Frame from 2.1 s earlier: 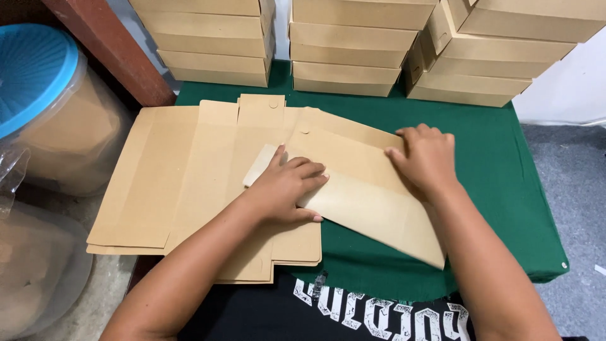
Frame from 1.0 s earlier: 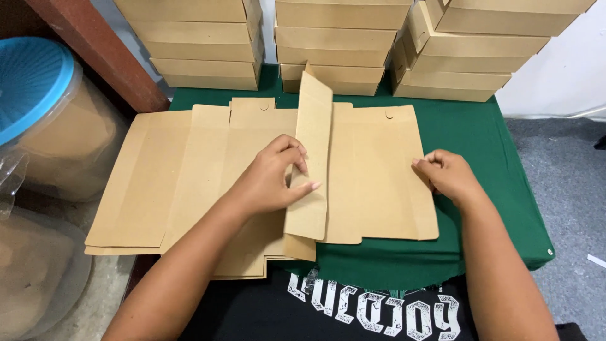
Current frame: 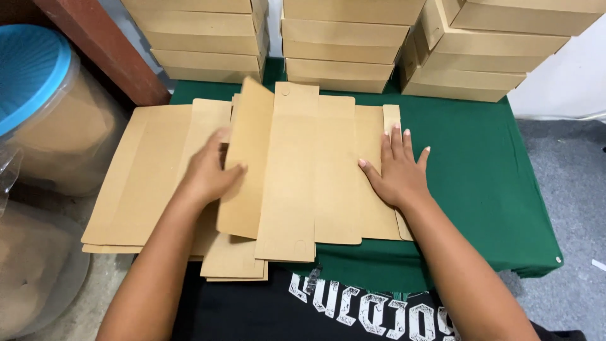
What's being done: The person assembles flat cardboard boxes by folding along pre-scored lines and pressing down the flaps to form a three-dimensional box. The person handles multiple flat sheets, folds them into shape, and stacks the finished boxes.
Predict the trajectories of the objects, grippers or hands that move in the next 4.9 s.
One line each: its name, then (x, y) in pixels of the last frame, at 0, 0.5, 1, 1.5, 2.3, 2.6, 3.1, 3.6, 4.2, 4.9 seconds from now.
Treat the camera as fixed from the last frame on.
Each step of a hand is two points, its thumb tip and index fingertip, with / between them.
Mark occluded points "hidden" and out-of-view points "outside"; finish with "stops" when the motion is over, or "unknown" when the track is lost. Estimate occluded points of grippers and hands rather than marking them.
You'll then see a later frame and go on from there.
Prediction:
left hand: (247, 167)/(226, 127) (365, 201)/(357, 162) (391, 190)/(389, 153) (409, 223)/(403, 177) (406, 211)/(392, 166) (406, 215)/(399, 171) stops
right hand: (360, 160)/(384, 136) (405, 135)/(395, 131) (398, 148)/(395, 140) (398, 123)/(398, 122) (401, 154)/(410, 155) (405, 183)/(412, 184) (405, 118)/(410, 120) (403, 148)/(413, 151) (405, 150)/(409, 129) (406, 157)/(404, 141)

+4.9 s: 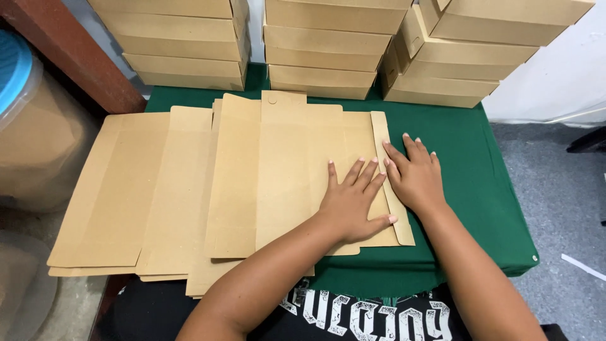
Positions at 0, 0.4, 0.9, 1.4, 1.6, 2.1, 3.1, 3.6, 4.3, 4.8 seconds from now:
brown cardboard box blank: (308, 176) (304, 178) (311, 177) (297, 185) (294, 185) (290, 184) (293, 188) (293, 185) (291, 187) (289, 189)
left hand: (392, 219)/(382, 176) (368, 191)/(352, 164) (346, 178)/(342, 157) (343, 162)/(339, 140) (311, 126)/(326, 118) (321, 152)/(314, 129) (324, 152)/(317, 130) (327, 152)/(319, 130) (327, 155)/(320, 133) (328, 157)/(321, 133)
right hand: (388, 161)/(385, 146) (400, 150)/(395, 157) (415, 152)/(407, 147) (359, 154)/(355, 139) (338, 166)/(331, 144) (313, 185)/(320, 159) (333, 179)/(345, 150) (339, 142)/(342, 123) (336, 179)/(343, 149) (332, 155)/(342, 130)

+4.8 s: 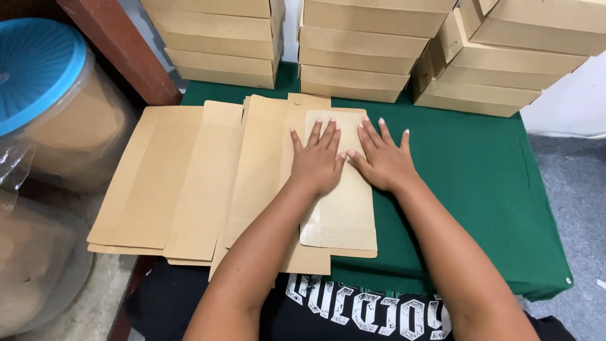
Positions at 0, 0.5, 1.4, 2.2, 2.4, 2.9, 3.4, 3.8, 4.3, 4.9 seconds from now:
right hand: (347, 152)/(360, 128) (347, 208)/(356, 167) (358, 182)/(368, 150) (367, 138)/(377, 118) (353, 154)/(361, 128) (341, 160)/(353, 132) (345, 191)/(358, 153) (347, 192)/(359, 154) (341, 192)/(356, 153) (344, 173)/(355, 141)

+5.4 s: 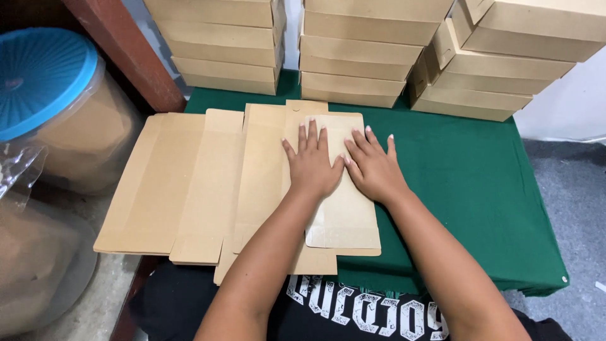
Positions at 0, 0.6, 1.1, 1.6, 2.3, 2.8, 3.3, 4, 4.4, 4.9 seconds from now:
brown cardboard box blank: (307, 184) (311, 185) (327, 182) (333, 173) (334, 180) (308, 153) (314, 153) (337, 159) (331, 163) (373, 168)
left hand: (340, 156)/(324, 130) (317, 115)/(299, 106) (395, 173)/(399, 143) (409, 171)/(413, 134) (255, 122)/(230, 110) (204, 109)/(190, 99) (186, 115)/(210, 105) (232, 131)/(230, 124) (226, 133)/(221, 117) (278, 169)/(272, 137)
right hand: (346, 160)/(346, 142) (371, 148)/(362, 143) (415, 133)/(386, 128) (451, 121)/(403, 119) (422, 143)/(418, 130) (441, 150)/(416, 139) (418, 162)/(412, 147) (437, 166)/(428, 160) (427, 176)/(417, 170) (475, 171)/(469, 161)

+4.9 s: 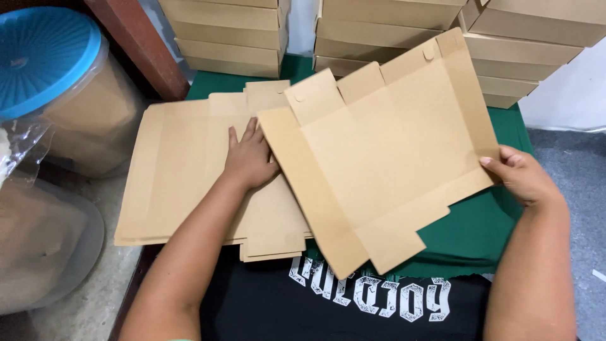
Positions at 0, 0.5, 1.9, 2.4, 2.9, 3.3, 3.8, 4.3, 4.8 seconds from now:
brown cardboard box blank: (379, 156) (369, 170) (343, 172) (344, 171) (348, 172) (343, 175) (346, 173) (341, 174) (340, 176)
left hand: (285, 156)/(278, 123) (287, 109)/(284, 95) (278, 128)/(281, 122) (274, 133)/(249, 116) (291, 123)/(273, 106) (331, 154)/(308, 127) (314, 118)/(304, 109) (336, 146)/(312, 119) (327, 134)/(305, 110)
right hand: (482, 160)/(476, 150) (473, 126)/(463, 132) (441, 130)/(419, 122) (477, 120)/(428, 107) (429, 131)/(424, 119) (361, 148)/(363, 130) (399, 129)/(395, 116) (342, 145)/(363, 120) (342, 145)/(368, 119)

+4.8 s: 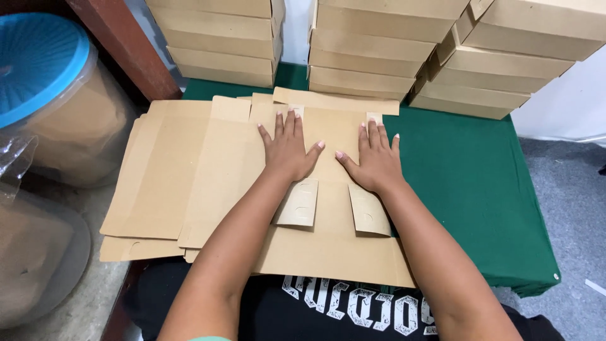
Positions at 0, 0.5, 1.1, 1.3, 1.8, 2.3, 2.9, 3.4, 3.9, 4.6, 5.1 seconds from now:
brown cardboard box blank: (333, 185) (341, 192) (337, 194) (337, 195) (337, 194) (336, 192) (344, 191) (331, 191) (335, 192) (346, 189) (358, 144)
left hand: (320, 143)/(298, 118) (289, 121)/(272, 95) (319, 134)/(301, 113) (321, 135)/(301, 113) (324, 140)/(301, 113) (320, 140)/(301, 112) (314, 135)/(301, 113) (285, 120)/(269, 102) (313, 178)/(296, 151) (288, 152)/(282, 130) (287, 127)/(277, 102)
right hand: (336, 154)/(361, 128) (409, 123)/(407, 111) (369, 133)/(363, 125) (365, 136)/(364, 122) (345, 142)/(365, 115) (343, 141)/(359, 115) (425, 157)/(405, 142) (344, 187)/(359, 157) (342, 188)/(357, 158) (418, 159)/(417, 138) (423, 137)/(418, 132)

